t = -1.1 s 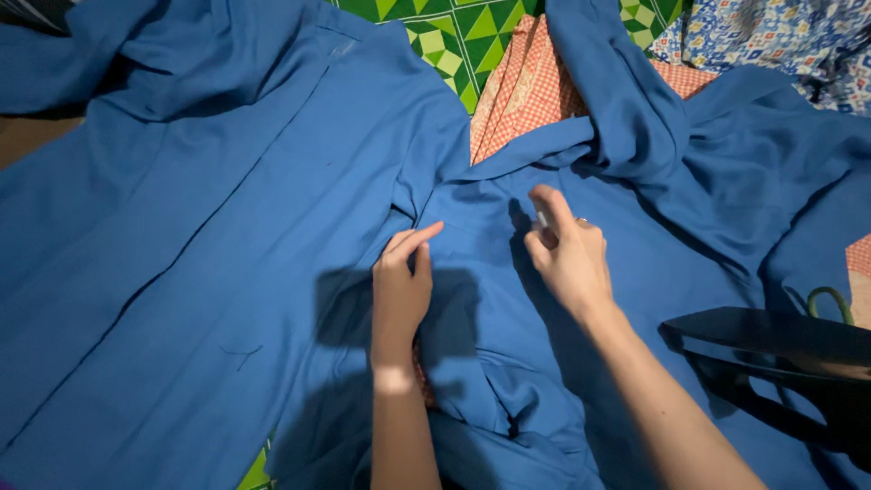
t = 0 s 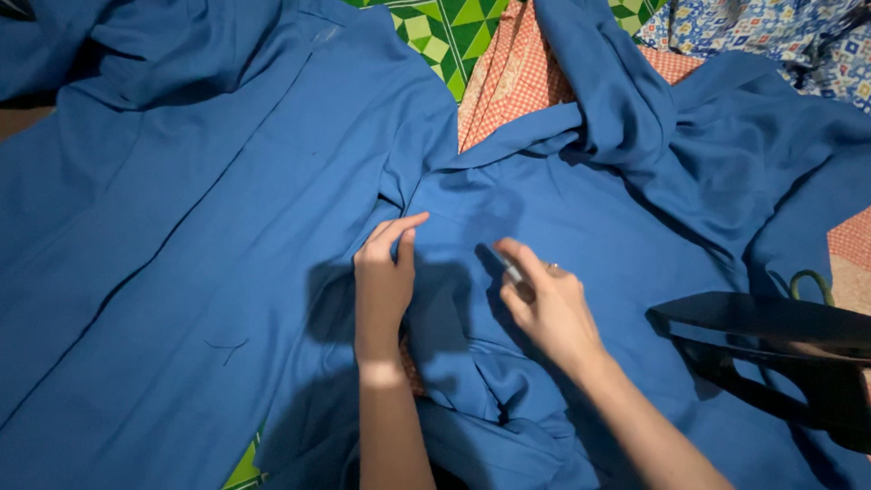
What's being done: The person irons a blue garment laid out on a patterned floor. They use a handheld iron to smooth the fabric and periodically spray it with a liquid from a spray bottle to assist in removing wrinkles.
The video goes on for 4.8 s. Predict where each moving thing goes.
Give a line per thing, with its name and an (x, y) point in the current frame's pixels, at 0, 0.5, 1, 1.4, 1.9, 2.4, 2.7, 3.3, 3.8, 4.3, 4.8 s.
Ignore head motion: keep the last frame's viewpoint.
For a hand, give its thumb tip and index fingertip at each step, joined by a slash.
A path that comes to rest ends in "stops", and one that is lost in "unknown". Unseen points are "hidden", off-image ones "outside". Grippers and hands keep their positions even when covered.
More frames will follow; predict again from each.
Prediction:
small clear spray bottle: (517, 278) (536, 207) (555, 206) outside outside outside stops
black clothes iron: (769, 354) (769, 354) (769, 354) (769, 354) (769, 354) (769, 354) outside outside outside outside outside
blue garment with white seams: (606, 259) (606, 259) (606, 259) (606, 259) (606, 259) (606, 259) (676, 308) (670, 280) (760, 352) (792, 366) outside
left hand: (408, 227)/(420, 214) (409, 225)/(419, 210) (409, 224)/(420, 209) (393, 241)/(367, 209) (325, 288)/(289, 280) (488, 267)/(447, 249) (546, 279)/(486, 254) (526, 224)/(498, 216) (600, 255)/(598, 239) (684, 290)/(683, 276) outside
right hand: (506, 285)/(504, 243) (525, 221)/(528, 181) (533, 221)/(557, 172) outside outside (756, 373)/(813, 340) (848, 365)/(855, 350) outside outside (863, 449)/(833, 432) outside

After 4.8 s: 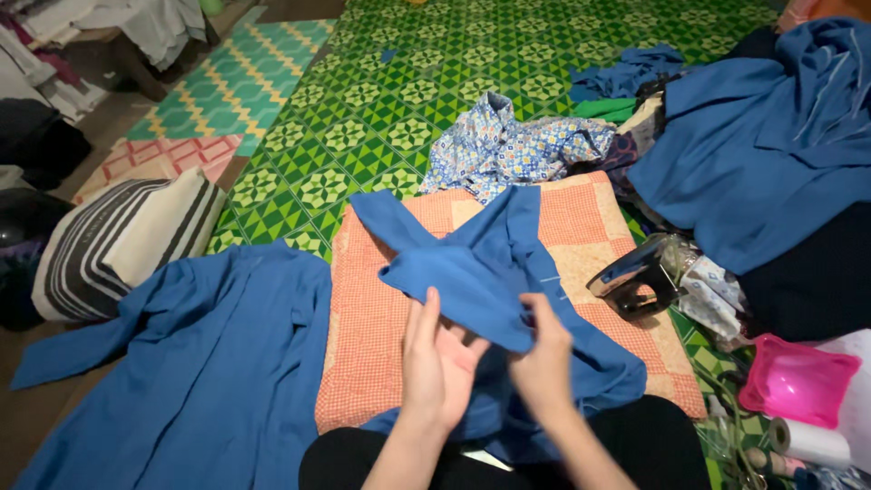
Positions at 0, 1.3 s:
left hand: (427, 304)/(436, 278) (267, 260)/(263, 264)
right hand: (509, 340)/(519, 306) (622, 203)/(630, 177)

